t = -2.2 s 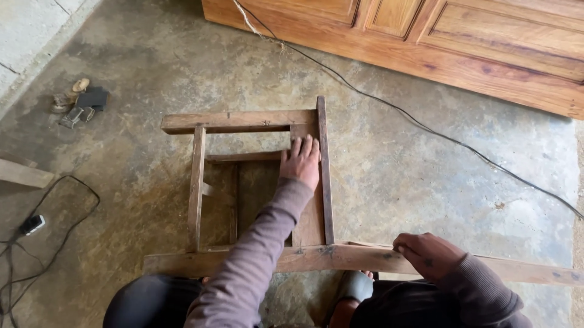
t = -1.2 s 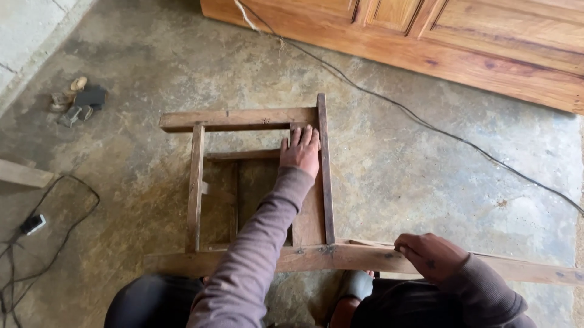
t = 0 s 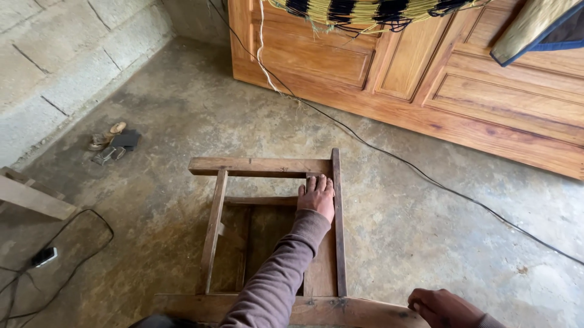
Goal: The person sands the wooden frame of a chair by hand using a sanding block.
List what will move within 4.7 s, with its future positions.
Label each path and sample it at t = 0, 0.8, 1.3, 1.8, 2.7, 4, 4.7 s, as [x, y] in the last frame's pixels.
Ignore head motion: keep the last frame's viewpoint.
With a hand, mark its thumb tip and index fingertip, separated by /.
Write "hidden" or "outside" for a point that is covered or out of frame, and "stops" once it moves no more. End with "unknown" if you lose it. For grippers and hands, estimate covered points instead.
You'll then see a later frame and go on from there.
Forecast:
left hand: [331, 192]/[328, 178] [320, 207]/[320, 189] [315, 210]/[317, 192] [317, 208]/[318, 190] [317, 186]/[315, 171] [312, 189]/[312, 173] [320, 206]/[320, 188]

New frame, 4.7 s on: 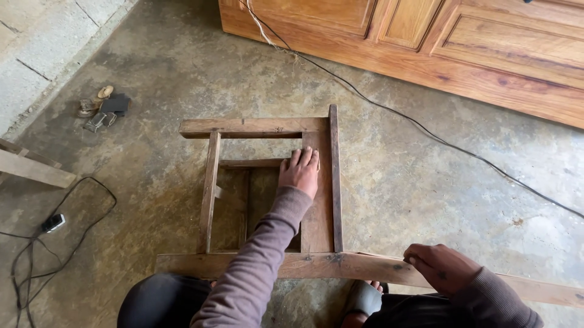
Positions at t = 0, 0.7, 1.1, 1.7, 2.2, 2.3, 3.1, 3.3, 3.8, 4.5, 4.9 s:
wooden chair: [319, 204] [323, 212] [317, 189] [315, 196] [316, 196] [316, 200] [319, 200] [319, 193] [318, 189] [323, 232] [316, 178]
left hand: [316, 170]/[316, 152] [323, 182]/[324, 163] [319, 220]/[322, 201] [319, 234]/[322, 215] [321, 231]/[326, 210] [320, 249]/[326, 226] [326, 237]/[330, 217] [327, 225]/[329, 206] [324, 217]/[328, 197] [324, 197]/[327, 177] [320, 206]/[324, 184]

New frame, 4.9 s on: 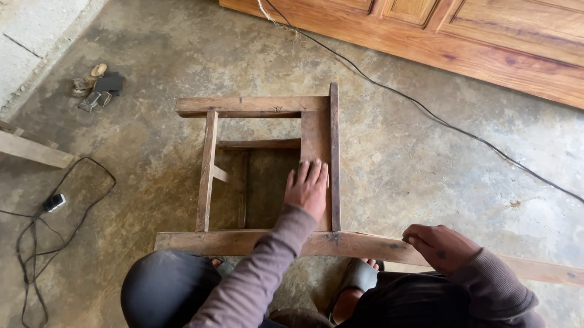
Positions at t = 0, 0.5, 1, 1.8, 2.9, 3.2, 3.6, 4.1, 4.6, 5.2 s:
wooden chair: [316, 155] [316, 161] [326, 186] [320, 194] [317, 191] [317, 195] [305, 195] [325, 186] [312, 162] [305, 140]
light brown sanding block: hidden hidden hidden hidden [288, 148] [293, 169] [251, 134] [238, 184] [234, 180] [285, 213]
dark brown sanding block: hidden hidden hidden hidden hidden hidden [389, 271] [394, 271] [394, 213] [389, 152]
left hand: [319, 184]/[324, 162] [317, 192]/[322, 172] [317, 184]/[320, 162] [319, 167]/[321, 146] [270, 147]/[284, 148] [280, 163]/[281, 167] [241, 138]/[244, 145] [234, 185]/[230, 181] [229, 183]/[225, 181] [275, 225]/[269, 226]
right hand: [410, 238]/[403, 238] [411, 239]/[405, 238] [412, 239]/[405, 237] [411, 241]/[405, 239] [407, 241]/[405, 240] [405, 243]/[404, 243] [390, 260]/[389, 264] [396, 279]/[411, 271] [416, 214]/[418, 205] [406, 145]/[404, 139]

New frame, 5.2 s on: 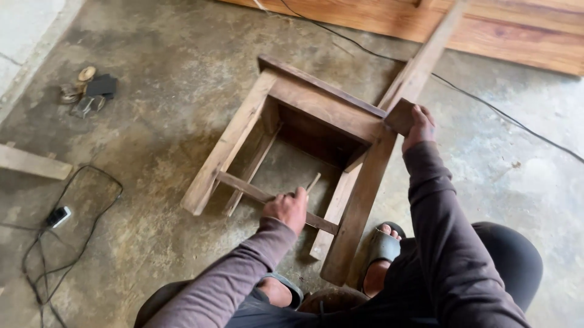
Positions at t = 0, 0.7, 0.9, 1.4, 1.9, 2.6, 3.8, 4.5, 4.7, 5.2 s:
wooden chair: [324, 111] [316, 109] [311, 112] [309, 111] [316, 114] [326, 108] [319, 108] [312, 116] [313, 115] [317, 113]
light brown sanding block: [312, 184] [354, 193] [364, 191] [331, 170] [364, 171] [374, 139] [371, 148] stops
dark brown sanding block: [401, 117] [388, 124] [384, 120] [420, 125] [385, 234] hidden hidden hidden hidden hidden
left hand: [304, 197]/[297, 199] [357, 207]/[351, 213] [371, 205]/[364, 210] [331, 178]/[329, 182] [375, 176]/[362, 160] [380, 141]/[376, 128] [376, 149]/[374, 146] [381, 134]/[377, 148] [381, 147]/[374, 159] [381, 146]/[374, 153]
right hand: [417, 107]/[414, 102] [403, 113]/[396, 108] [400, 108]/[392, 104] [428, 114]/[423, 112] [390, 257]/[380, 245] [387, 261]/[386, 246] [390, 264]/[380, 244] [389, 268]/[380, 250] [384, 268]/[377, 247] [377, 265]/[380, 253]

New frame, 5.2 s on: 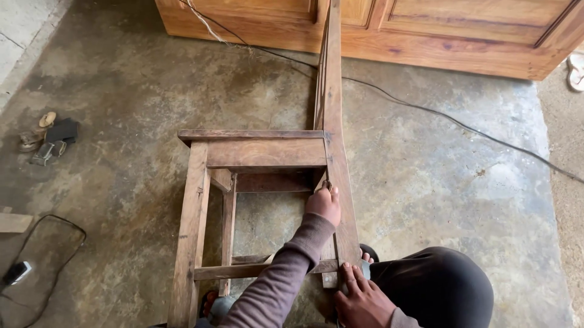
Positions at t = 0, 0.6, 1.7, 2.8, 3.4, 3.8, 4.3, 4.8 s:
left hand: [335, 185]/[331, 191] [336, 167]/[331, 180] [338, 176]/[330, 188] [342, 202]/[334, 217] [343, 196]/[338, 212] [338, 188]/[330, 200] [337, 187]/[326, 198] [345, 202]/[337, 221]

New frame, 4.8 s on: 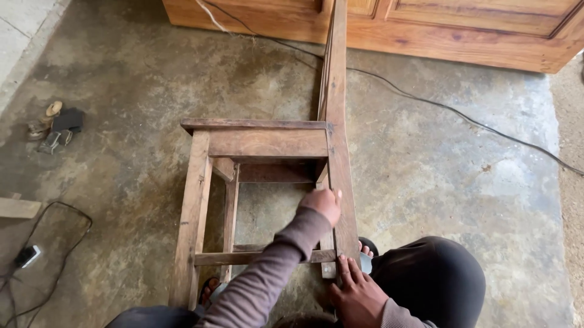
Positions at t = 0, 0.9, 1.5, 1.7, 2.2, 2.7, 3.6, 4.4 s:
left hand: [340, 190]/[332, 210] [335, 170]/[328, 185] [337, 184]/[330, 205] [338, 211]/[331, 232] [338, 204]/[330, 223] [338, 207]/[330, 222] [334, 162]/[326, 177] [333, 162]/[324, 176]
right hand: [339, 302]/[334, 285] [336, 305]/[336, 285] [320, 327]/[316, 315] [320, 325]/[319, 313] outside/[320, 312] [323, 324]/[322, 312] [327, 318]/[318, 313] [327, 316]/[319, 312]

